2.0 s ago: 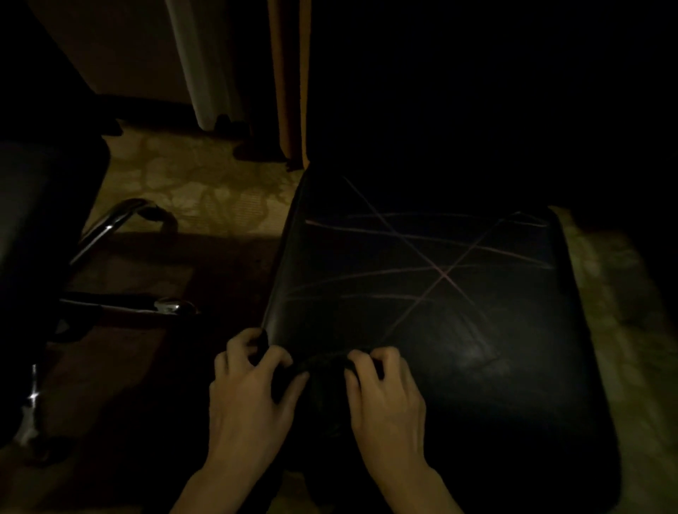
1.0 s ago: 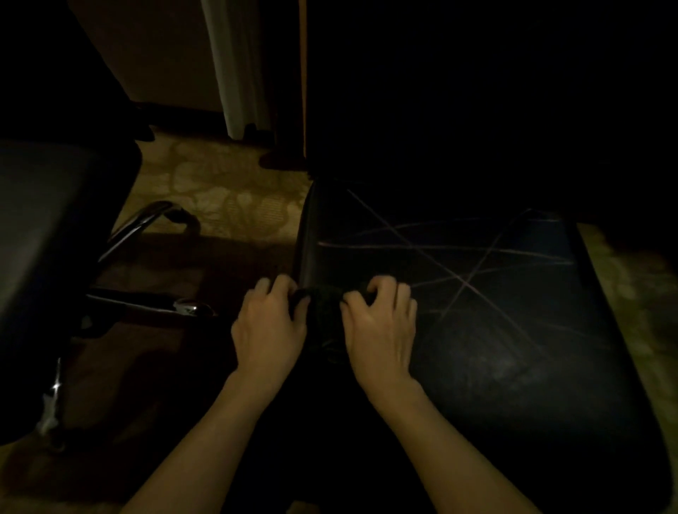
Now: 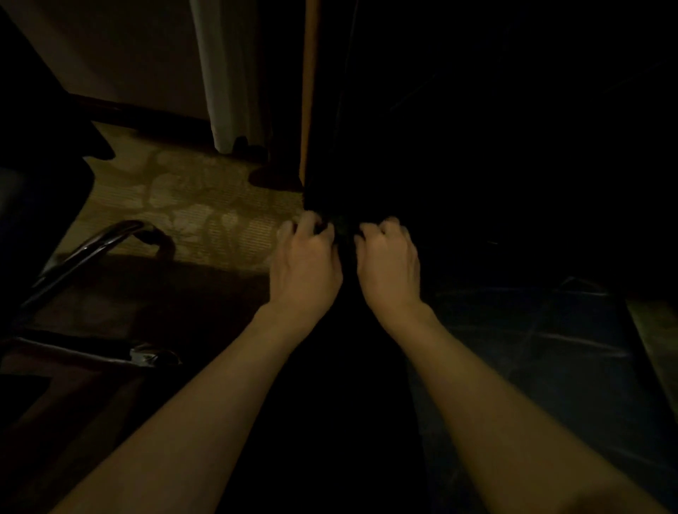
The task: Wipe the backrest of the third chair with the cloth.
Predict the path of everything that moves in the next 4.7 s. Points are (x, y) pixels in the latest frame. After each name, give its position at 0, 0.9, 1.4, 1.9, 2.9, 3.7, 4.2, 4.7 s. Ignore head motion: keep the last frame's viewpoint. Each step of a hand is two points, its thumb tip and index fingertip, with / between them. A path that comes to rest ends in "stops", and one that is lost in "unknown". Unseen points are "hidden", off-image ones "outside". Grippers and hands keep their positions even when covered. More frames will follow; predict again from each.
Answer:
dark green cloth: (345, 238) (355, 357) outside outside (358, 228) (561, 271) (611, 275) (471, 252)
black office chair with chalk marks: (482, 281) (511, 313) (577, 370) (575, 367) (473, 278) (427, 260) (405, 264) (421, 256)
left hand: (332, 241)/(329, 224) (340, 395)/(333, 342) outside outside (352, 250)/(352, 210) (548, 284)/(541, 279) (601, 287)/(597, 263) (457, 265)/(453, 251)
right hand: (362, 233)/(366, 230) (373, 354)/(376, 333) outside outside (368, 243)/(365, 221) (573, 273)/(562, 267) (608, 285)/(601, 279) (478, 260)/(471, 246)

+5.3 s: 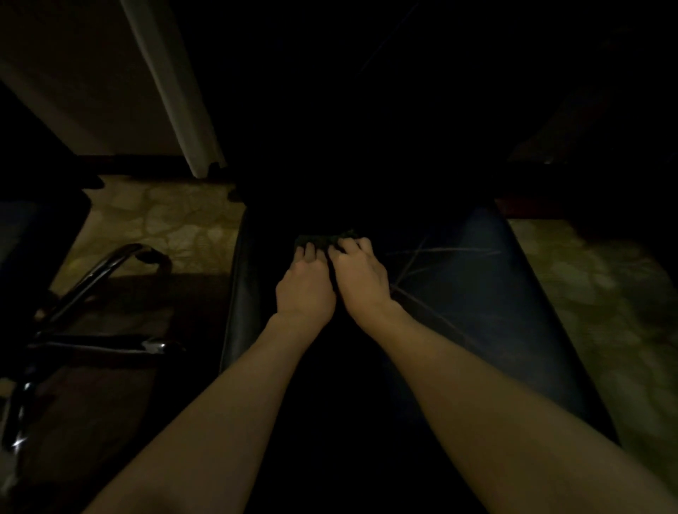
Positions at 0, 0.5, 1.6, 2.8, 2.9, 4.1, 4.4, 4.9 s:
dark green cloth: (326, 249) (336, 364) (333, 421) (364, 208) (355, 213) (332, 193) (382, 212) (404, 291)
left hand: (318, 273)/(320, 246) (328, 403)/(324, 348) (322, 490)/(322, 420) (356, 221)/(354, 206) (352, 231)/(348, 208) (325, 211)/(325, 200) (372, 233)/(375, 208) (403, 322)/(404, 275)
right hand: (338, 262)/(333, 246) (351, 385)/(346, 342) (348, 491)/(350, 434) (375, 209)/(370, 202) (366, 219)/(362, 207) (344, 206)/(339, 196) (398, 225)/(392, 213) (422, 301)/(413, 279)

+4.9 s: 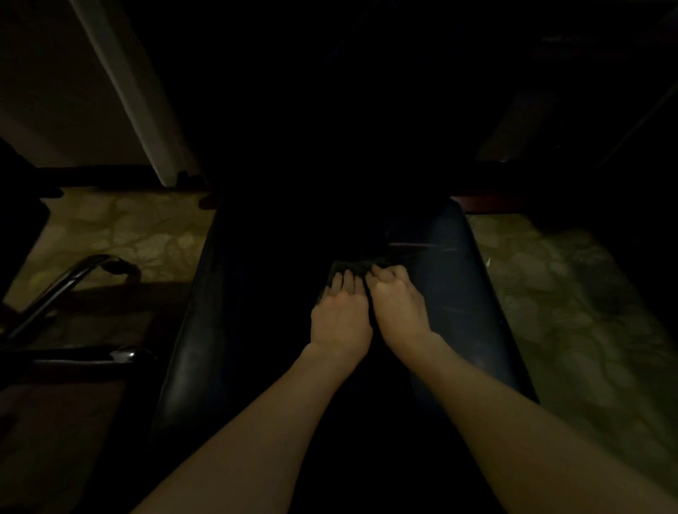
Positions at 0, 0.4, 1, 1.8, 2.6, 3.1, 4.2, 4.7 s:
dark green cloth: (358, 278) (360, 349) (361, 356) (388, 205) (403, 341) (422, 402) (426, 198) (434, 237)
left hand: (357, 306)/(356, 262) (350, 385)/(354, 331) (363, 398)/(359, 340) (382, 218)/(379, 199) (398, 369)/(401, 320) (431, 446)/(429, 382) (423, 212)/(418, 188) (432, 255)/(432, 224)
right hand: (375, 286)/(367, 266) (369, 400)/(372, 358) (381, 430)/(380, 380) (401, 210)/(396, 207) (421, 350)/(409, 323) (437, 481)/(433, 421) (437, 203)/(430, 199) (453, 248)/(440, 229)

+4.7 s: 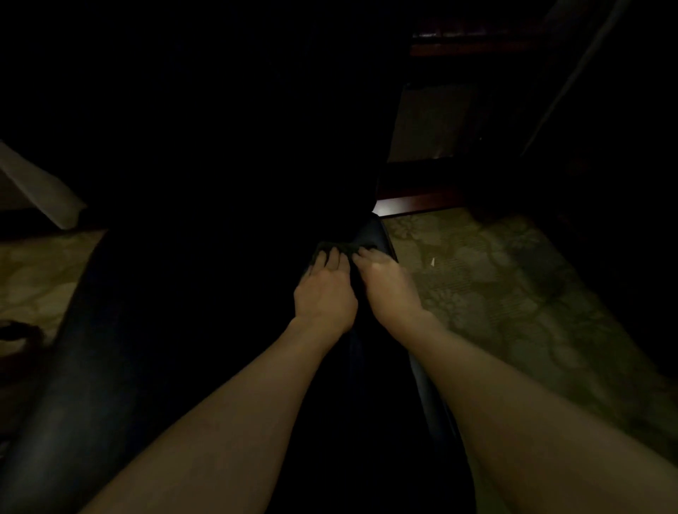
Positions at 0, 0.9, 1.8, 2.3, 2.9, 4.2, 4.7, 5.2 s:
dark green cloth: (344, 259) (358, 508) (394, 342) (282, 425) (170, 464) (114, 237) (81, 310) (39, 431)
black office chair with chalk marks: (244, 244) (244, 244) (244, 244) (244, 244) (244, 244) (244, 220) (235, 229) (182, 243)
left hand: (343, 280)/(340, 244) outside (387, 366)/(388, 316) (269, 473)/(259, 406) outside/(136, 458) (110, 254)/(106, 218) (66, 344)/(56, 294) (26, 471)/(9, 408)
right hand: (367, 268)/(353, 247) outside (420, 363)/(417, 322) (304, 494)/(298, 434) outside/(203, 482) (135, 248)/(129, 221) (110, 374)/(102, 330) (75, 447)/(61, 394)

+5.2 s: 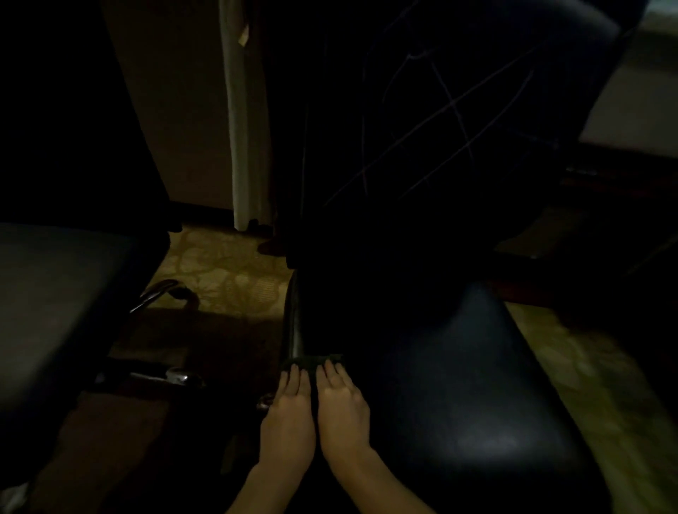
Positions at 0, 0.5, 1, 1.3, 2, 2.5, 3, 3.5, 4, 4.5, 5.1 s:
dark green cloth: (312, 369) (337, 436) (312, 368) (235, 210) (179, 92) outside outside (207, 152) (205, 22) (216, 26) (187, 34)
black office chair with chalk marks: (413, 281) (374, 265) (354, 215) (311, 101) (287, 150) (247, 160) (246, 180) (289, 192) (292, 169) (294, 175) (264, 191)
left hand: (305, 390)/(303, 348) (337, 448)/(320, 435) (298, 382)/(293, 370) (214, 216)/(211, 199) (136, 80)/(144, 75) outside outside (205, 136)/(207, 137) (214, 16)/(212, 39) (218, 38)/(223, 20) (209, 48)/(194, 28)
right hand: (328, 387)/(324, 351) (360, 430)/(356, 404) (327, 353)/(334, 341) (255, 223)/(259, 194) (207, 111)/(216, 95) outside (163, 1)/outside (213, 142)/(223, 144) (219, 8)/outside (238, 4)/outside (206, 23)/(205, 6)

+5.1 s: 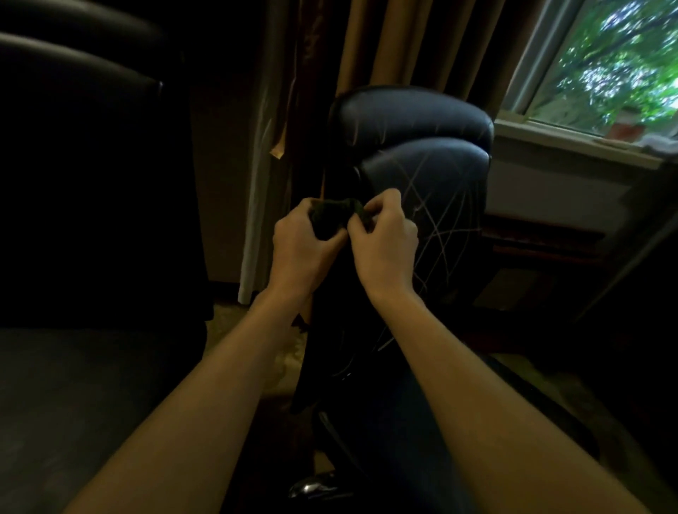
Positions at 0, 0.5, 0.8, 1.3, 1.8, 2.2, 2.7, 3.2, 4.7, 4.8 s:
dark green cloth: (339, 215) (325, 311) (333, 283) (314, 330) (312, 356) (317, 354) (320, 401) (355, 453) (367, 356) (375, 311)
black office chair with chalk marks: (397, 323) (415, 334) (420, 337) (410, 325) (402, 337) (404, 330) (398, 342) (409, 390) (424, 372) (424, 379)
left hand: (350, 222)/(337, 207) (330, 311)/(320, 299) (330, 283)/(329, 275) (321, 335)/(311, 307) (314, 359)/(314, 343) (314, 358)/(316, 339) (310, 403)/(307, 388) (336, 448)/(330, 450) (367, 363)/(346, 335) (369, 320)/(350, 301)
right hand: (358, 212)/(366, 207) (339, 322)/(345, 311) (355, 283)/(356, 274) (325, 343)/(330, 328) (319, 367)/(323, 354) (323, 357)/(327, 351) (340, 399)/(341, 398) (384, 440)/(388, 437) (380, 351)/(402, 339) (390, 301)/(415, 290)

